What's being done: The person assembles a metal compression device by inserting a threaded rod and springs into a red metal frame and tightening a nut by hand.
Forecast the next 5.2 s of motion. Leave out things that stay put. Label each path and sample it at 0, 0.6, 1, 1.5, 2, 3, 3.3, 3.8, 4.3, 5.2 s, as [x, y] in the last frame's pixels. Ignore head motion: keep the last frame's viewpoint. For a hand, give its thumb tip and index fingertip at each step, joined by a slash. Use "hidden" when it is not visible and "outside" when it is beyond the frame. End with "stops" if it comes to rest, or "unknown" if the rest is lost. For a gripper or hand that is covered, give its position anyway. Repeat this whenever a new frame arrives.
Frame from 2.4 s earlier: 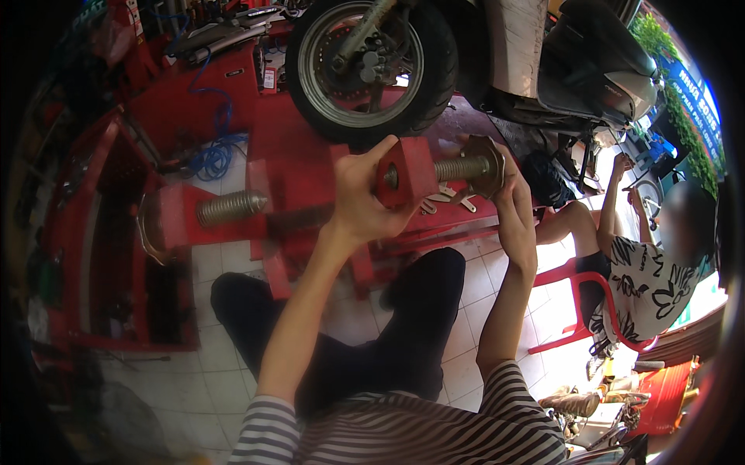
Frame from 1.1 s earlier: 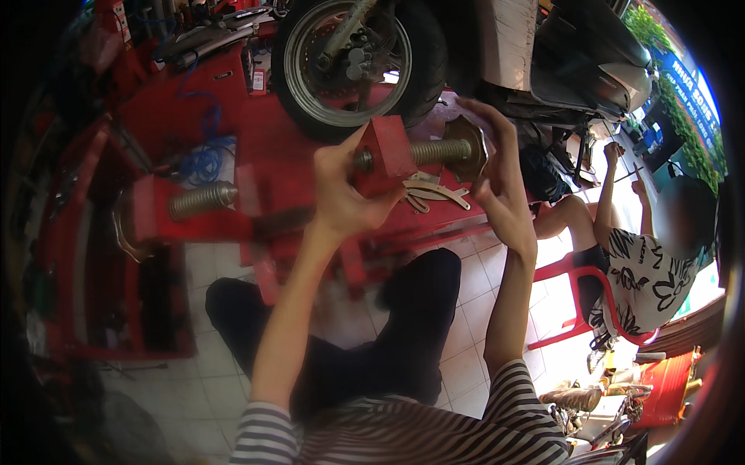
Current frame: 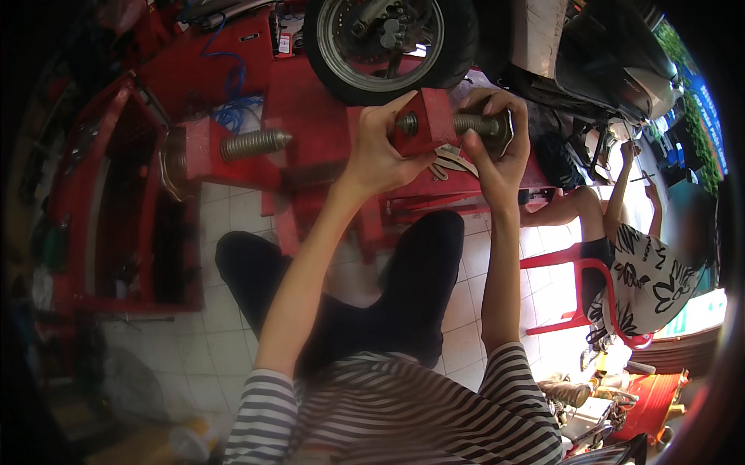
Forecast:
threaded metal screw with hand knob: [475, 126] [491, 153] [491, 158] [494, 151] [483, 134] [477, 142] [468, 150] [455, 123] [446, 122] [446, 101]
left hand: [438, 153]/[433, 101] [440, 172]/[428, 141] [432, 188]/[424, 154] [447, 177]/[441, 140] [441, 166]/[433, 126] [430, 178]/[430, 138] [425, 175]/[422, 138] [418, 163]/[408, 131] [417, 148]/[403, 118] [421, 145]/[405, 112]
right hand: [451, 142]/[483, 98] [460, 175]/[492, 136] [476, 178]/[490, 154] [541, 184]/[505, 134] [499, 169]/[499, 114] [527, 146]/[485, 114] [472, 165]/[469, 116] [468, 166]/[489, 84] [447, 180]/[484, 92] [447, 168]/[496, 66]

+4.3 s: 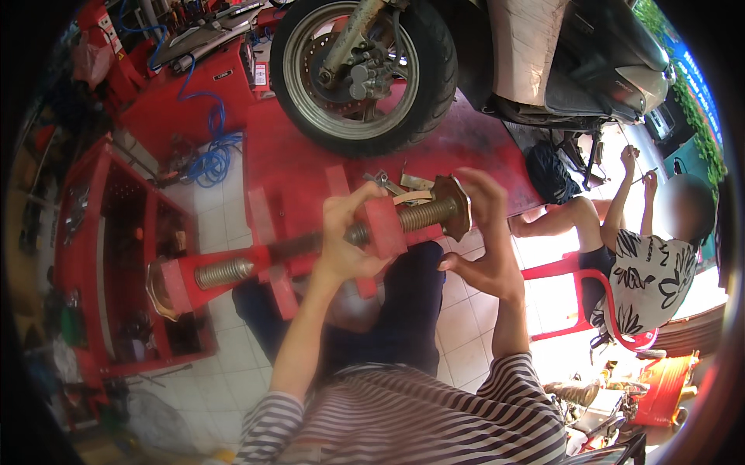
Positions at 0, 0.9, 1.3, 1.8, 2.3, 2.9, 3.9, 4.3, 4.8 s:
threaded metal screw with hand knob: [424, 214] [421, 204] [420, 198] [418, 201] [414, 188] [407, 171] [404, 169] [399, 162] [386, 166]
left hand: [397, 236]/[379, 206] [400, 231]/[381, 197] [400, 225]/[381, 201] [400, 226]/[383, 203] [395, 217]/[382, 164] [388, 203]/[379, 161] [392, 201]/[380, 165] [390, 194]/[378, 157] [378, 198]/[367, 172]
right hand: [426, 279]/[465, 168] [424, 274]/[478, 150] [424, 273]/[478, 157] [429, 258]/[457, 162] [446, 194]/[441, 139] [417, 207]/[428, 151] [419, 204]/[432, 146] [423, 135]/[404, 145] [384, 125]/[364, 152]

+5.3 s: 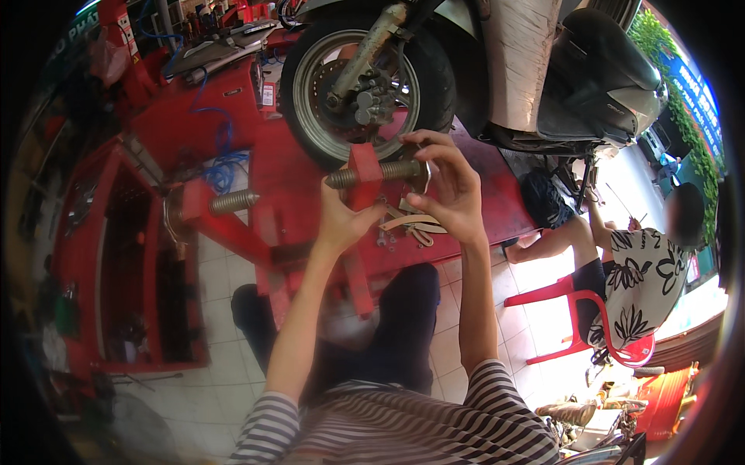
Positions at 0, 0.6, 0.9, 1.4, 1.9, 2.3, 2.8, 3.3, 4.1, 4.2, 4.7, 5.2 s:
threaded metal screw with hand knob: [398, 171] [402, 136] [387, 127] [351, 93] [361, 107] [352, 101] [357, 110] [348, 100] [307, 80] stops
left hand: [384, 206]/[361, 167] [388, 176]/[383, 149] [382, 166]/[375, 139] [370, 158]/[357, 112] [358, 143]/[350, 114] [359, 146]/[353, 116] [358, 149]/[353, 119] [359, 151]/[353, 119] [309, 160]/[274, 132] [287, 165]/[246, 145] [257, 129]/[252, 139] [260, 141]/[251, 142]
right hand: [414, 184]/[414, 151] [424, 139]/[434, 101] [410, 102]/[401, 92] [368, 106]/[392, 67] [389, 94]/[394, 85] [382, 106]/[394, 71] [383, 116]/[395, 89] [383, 92]/[382, 81] [327, 77]/[327, 66] [326, 77]/[326, 66] [345, 62]/[334, 66] [370, 63]/[354, 66]

